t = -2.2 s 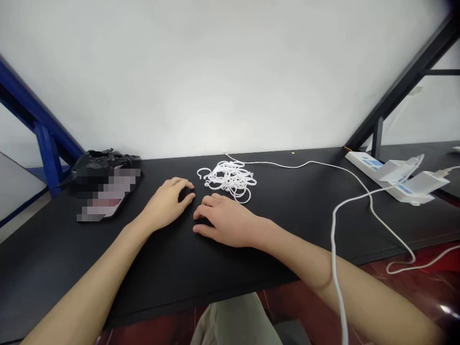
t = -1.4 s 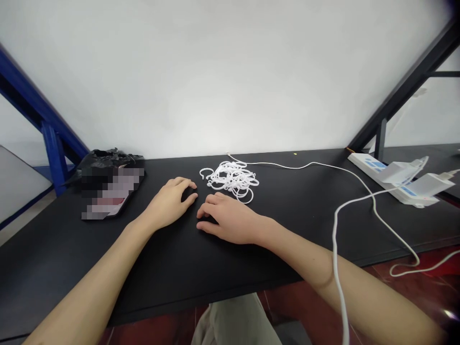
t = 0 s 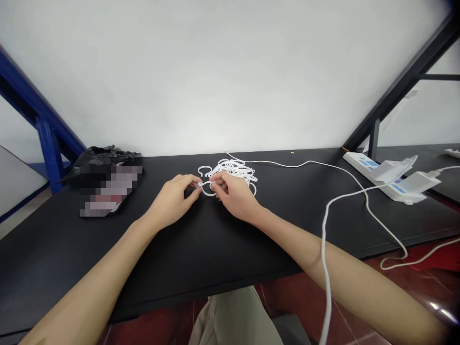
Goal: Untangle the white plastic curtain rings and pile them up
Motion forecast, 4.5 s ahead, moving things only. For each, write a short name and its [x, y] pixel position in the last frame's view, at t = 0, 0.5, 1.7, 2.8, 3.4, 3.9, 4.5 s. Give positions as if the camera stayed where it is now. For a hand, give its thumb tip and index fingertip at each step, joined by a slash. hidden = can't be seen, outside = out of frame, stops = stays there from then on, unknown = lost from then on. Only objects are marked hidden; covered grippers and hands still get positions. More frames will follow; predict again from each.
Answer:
white plastic curtain ring: [208, 189] [211, 188] [215, 194] [173, 170] [158, 177] stops
white plastic curtain ring: hidden hidden hidden [217, 184] [215, 182] [214, 184] [205, 193]
left hand: [202, 189]/[203, 185] [203, 189]/[204, 184] [201, 191]/[203, 195] [168, 166]/[166, 166] [159, 181]/[154, 184] [200, 190]/[204, 183] [200, 197]/[207, 191]
right hand: [213, 185]/[210, 184] [212, 183]/[210, 180] [207, 203]/[208, 195] [224, 183]/[217, 178] [222, 181]/[219, 184] [221, 187]/[220, 188] [212, 191]/[204, 192]

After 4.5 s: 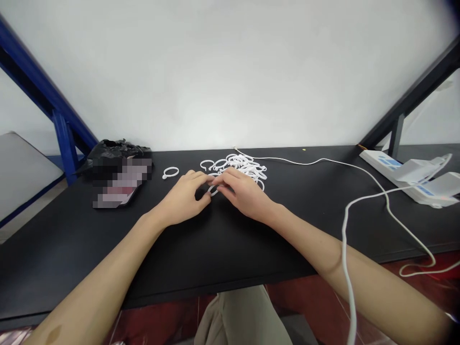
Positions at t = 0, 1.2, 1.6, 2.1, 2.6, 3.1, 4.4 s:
white plastic curtain ring: [214, 189] [173, 172] [168, 169] [165, 174] stops
white plastic curtain ring: hidden [212, 180] [214, 187] [212, 185] [216, 187] [216, 187] [158, 179]
left hand: [209, 192]/[216, 187] [180, 173]/[176, 161] [169, 172]/[164, 164] [215, 193]/[213, 178] [219, 195]/[219, 182] [221, 197]/[218, 184] [219, 193]/[218, 172]

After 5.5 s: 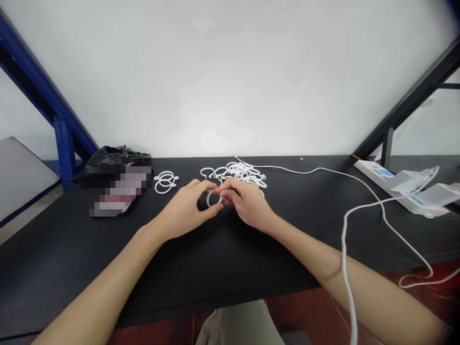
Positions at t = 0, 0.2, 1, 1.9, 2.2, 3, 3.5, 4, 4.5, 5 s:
white plastic curtain ring: [214, 198] [211, 194] [171, 187] stops
white plastic curtain ring: hidden hidden [209, 181] [203, 182] [174, 180] hidden hidden [177, 180] stops
white plastic curtain ring: hidden hidden hidden hidden hidden hidden hidden [227, 184] [213, 189] [211, 186]
left hand: [219, 205]/[220, 194] [216, 199]/[217, 187] [218, 190]/[219, 186] [204, 189]/[204, 171] [173, 182]/[167, 162] [203, 192]/[202, 186] [205, 192]/[206, 188] [212, 197]/[211, 188] [218, 199]/[215, 181] [215, 195]/[213, 177]
right hand: [223, 190]/[216, 196] [221, 189]/[215, 185] [217, 193]/[212, 194] [226, 185]/[228, 175] [240, 179]/[241, 177] [241, 186]/[239, 186] [237, 178]/[234, 171] [225, 186]/[221, 185] [220, 190]/[221, 188] [214, 198]/[215, 193]

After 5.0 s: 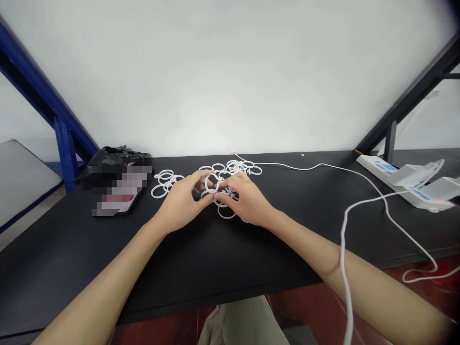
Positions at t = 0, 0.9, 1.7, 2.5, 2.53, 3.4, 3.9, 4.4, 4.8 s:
white plastic curtain ring: [211, 183] [211, 184] [209, 182] [208, 182] [209, 183] [221, 192] [177, 173] [182, 170] [182, 170]
left hand: [216, 192]/[214, 174] [216, 193]/[213, 178] [214, 190]/[209, 178] [215, 190]/[209, 178] [216, 191]/[210, 178] [221, 201]/[221, 182] [182, 181]/[176, 165] [216, 199]/[215, 196] [212, 190]/[212, 191]
right hand: [215, 195]/[216, 190] [224, 191]/[222, 189] [226, 185]/[229, 189] [225, 188]/[222, 175] [224, 188]/[221, 175] [222, 185]/[222, 193] [216, 206]/[219, 196] [219, 200]/[218, 197] [220, 199]/[218, 189]

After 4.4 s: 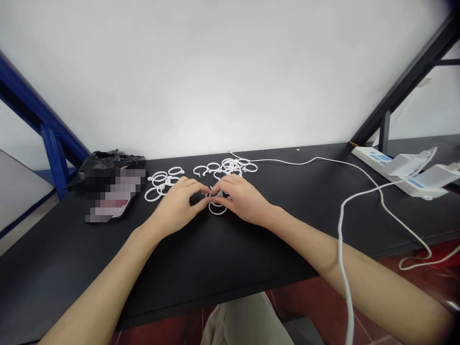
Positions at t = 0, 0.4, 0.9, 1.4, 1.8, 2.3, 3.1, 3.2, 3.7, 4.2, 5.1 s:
white plastic curtain ring: [214, 195] [213, 189] [201, 173] [206, 181] [206, 189] [202, 188] [184, 182] [181, 182] [169, 178] [169, 178] hidden
white plastic curtain ring: [201, 171] [201, 171] [201, 171] [201, 171] [201, 171] [201, 171] [198, 172] [198, 175] [216, 177] [215, 181] [172, 174]
left hand: [212, 198]/[211, 196] [207, 190]/[207, 191] [197, 174]/[197, 174] [212, 190]/[205, 169] [214, 196]/[211, 181] [211, 193]/[206, 180] [193, 179]/[196, 176] [197, 180]/[196, 180] [215, 182]/[214, 179] [220, 185]/[213, 194] [176, 174]/[171, 179]
right hand: [214, 200]/[214, 196] [216, 198]/[213, 189] [212, 197]/[213, 183] [216, 187]/[218, 187] [217, 191]/[220, 193] [216, 191]/[215, 185] [213, 201]/[217, 193] [214, 199]/[217, 191] [221, 180]/[219, 175] [217, 182]/[218, 176] [220, 205]/[226, 197]

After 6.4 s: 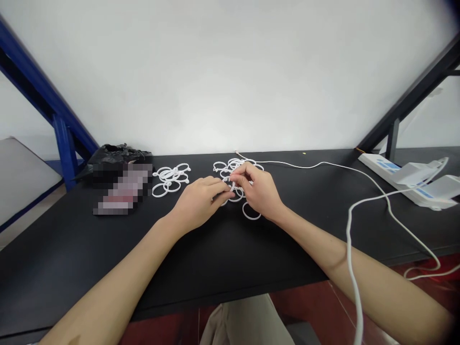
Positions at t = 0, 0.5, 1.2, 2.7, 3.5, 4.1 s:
white plastic curtain ring: [229, 185] [188, 167] [183, 170] hidden hidden hidden
white plastic curtain ring: [220, 199] [220, 199] [222, 201] [182, 169] stops
white plastic curtain ring: hidden hidden hidden [230, 194] [226, 183] [225, 177]
left hand: [232, 194]/[227, 199] [193, 174]/[191, 175] [218, 195]/[219, 195] [186, 171]/[181, 158] [227, 191]/[223, 198] [222, 185]/[219, 190]
right hand: [232, 175]/[232, 180] [221, 200]/[223, 187] [226, 194]/[228, 196] [226, 201]/[230, 192] [227, 180]/[225, 173] [230, 176]/[228, 173]

